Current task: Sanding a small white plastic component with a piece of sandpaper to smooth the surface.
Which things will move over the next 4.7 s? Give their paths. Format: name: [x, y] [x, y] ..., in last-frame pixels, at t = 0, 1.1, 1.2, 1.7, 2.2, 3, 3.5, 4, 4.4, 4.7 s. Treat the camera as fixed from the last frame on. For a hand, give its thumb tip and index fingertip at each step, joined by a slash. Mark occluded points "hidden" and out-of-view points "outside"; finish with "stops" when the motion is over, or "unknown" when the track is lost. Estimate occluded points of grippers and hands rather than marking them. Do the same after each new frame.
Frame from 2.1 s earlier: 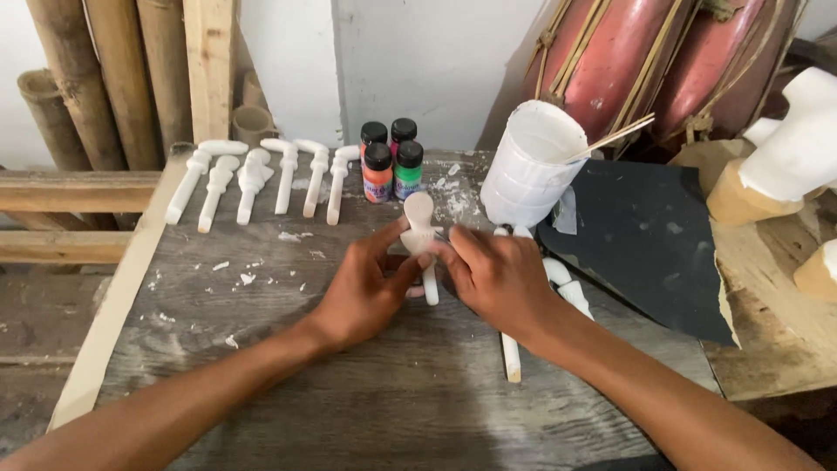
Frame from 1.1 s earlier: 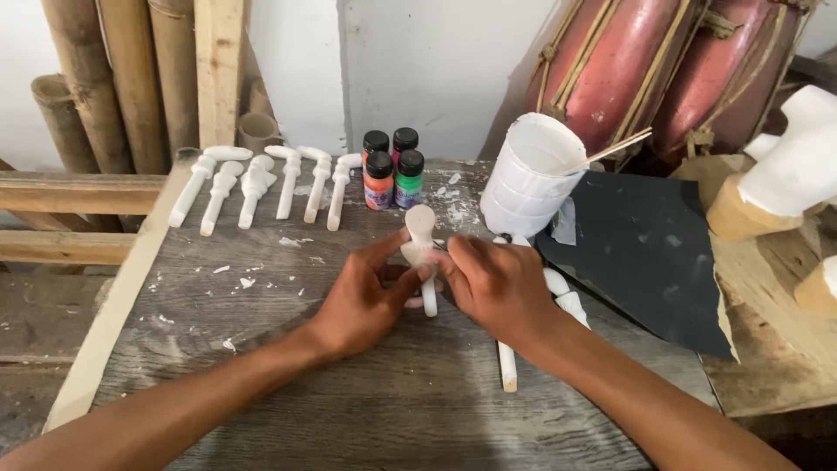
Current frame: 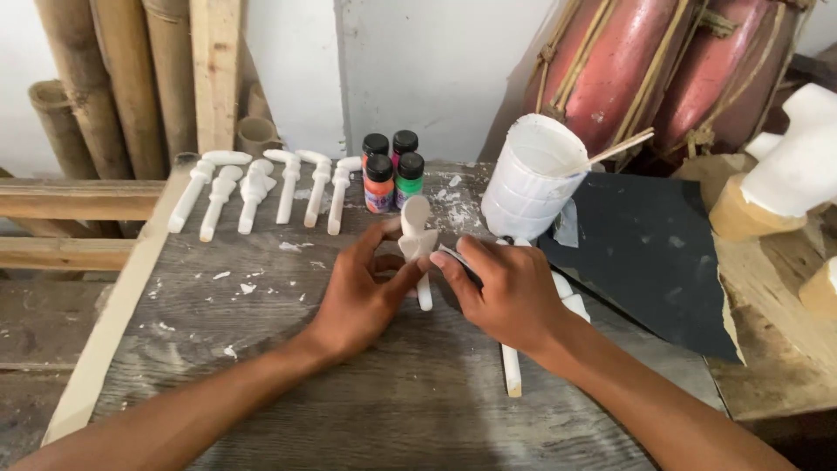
small folded gray sandpaper: [450, 253] [462, 235] [467, 233] [465, 235] [459, 236] [456, 242] [446, 245] stops
left hand: [426, 260]/[420, 226] [419, 253]/[403, 219] [421, 251]/[403, 217] [423, 256]/[410, 217] [425, 256]/[411, 219] [425, 261]/[415, 231] [426, 258]/[416, 227] [442, 268]/[440, 235] [439, 272]/[443, 242] [436, 272]/[441, 243]
right hand: [439, 258]/[477, 281] [451, 236]/[456, 234] [457, 234]/[458, 226] [447, 233]/[467, 239] [448, 237]/[461, 233] [445, 249]/[461, 242] [440, 248]/[448, 247] [441, 256]/[450, 263] [442, 250]/[459, 266] [439, 257]/[460, 268]

